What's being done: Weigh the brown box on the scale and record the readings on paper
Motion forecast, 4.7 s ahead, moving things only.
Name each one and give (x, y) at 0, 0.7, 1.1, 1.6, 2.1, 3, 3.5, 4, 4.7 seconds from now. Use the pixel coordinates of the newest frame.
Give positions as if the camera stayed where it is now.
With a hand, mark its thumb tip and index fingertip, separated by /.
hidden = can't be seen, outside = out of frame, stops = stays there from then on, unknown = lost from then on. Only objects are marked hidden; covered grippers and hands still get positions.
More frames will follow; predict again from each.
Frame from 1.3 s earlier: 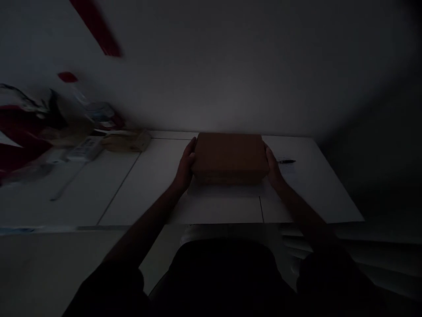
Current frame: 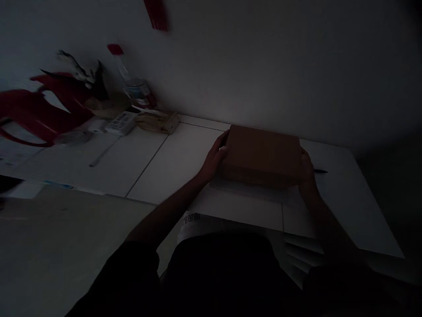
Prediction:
brown cardboard box: (262, 157) (258, 157) (222, 141) (172, 144) (163, 150) (167, 155) (168, 156) (168, 155) (205, 154)
left hand: (226, 148)/(231, 131) (218, 147)/(227, 130) (163, 138)/(184, 119) (107, 153)/(123, 129) (102, 162)/(115, 139) (115, 165)/(123, 145) (113, 167)/(124, 146) (125, 164)/(113, 141) unknown
right hand: (303, 154)/(293, 146) (298, 152)/(288, 148) (264, 133)/(255, 125) (211, 126)/(204, 119) (192, 133)/(189, 123) (192, 139)/(190, 130) (193, 138)/(190, 130) (194, 137)/(192, 130) (239, 140)/(230, 138)

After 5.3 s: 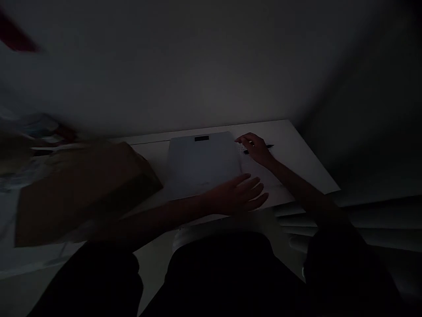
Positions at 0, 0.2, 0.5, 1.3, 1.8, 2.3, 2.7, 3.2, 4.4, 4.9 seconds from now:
black pen: (265, 147) (265, 147) (265, 147) (258, 149) (276, 130) (296, 147) (292, 152) (287, 152) stops
left hand: (252, 203)/(265, 197) (265, 208)/(277, 202) (268, 208)/(278, 197) (263, 202)/(273, 194) (263, 201)/(272, 195) stops
right hand: (241, 136)/(235, 141) (262, 133)/(258, 136) (270, 141)/(266, 140) (267, 147)/(265, 146) (277, 137)/(279, 135) (276, 141)/(282, 144) (268, 150)/(277, 155) (266, 150)/(275, 157) stops

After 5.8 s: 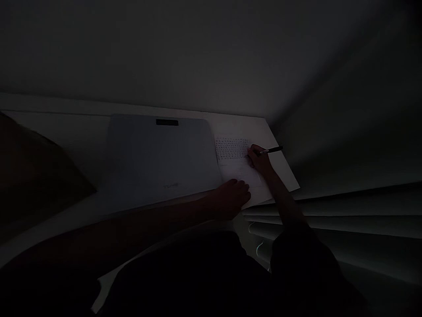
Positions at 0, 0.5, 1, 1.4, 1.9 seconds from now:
black pen: (266, 151) (266, 152) (270, 151) (266, 155) (258, 159)
right hand: (247, 148)/(251, 157) (247, 148)/(252, 157) (250, 145)/(254, 155) (252, 144)/(253, 146) (250, 147)/(245, 142)

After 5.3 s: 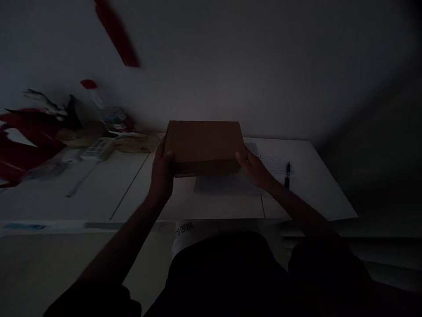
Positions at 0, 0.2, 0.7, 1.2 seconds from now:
brown cardboard box: (204, 147) (217, 150) (231, 156) (230, 157)
left hand: (174, 152)/(173, 136) (188, 154)/(187, 139) (205, 158)/(203, 145) (204, 159)/(203, 146)
right hand: (235, 152)/(232, 145) (246, 157)/(242, 148) (257, 163)/(254, 152) (257, 164)/(254, 153)

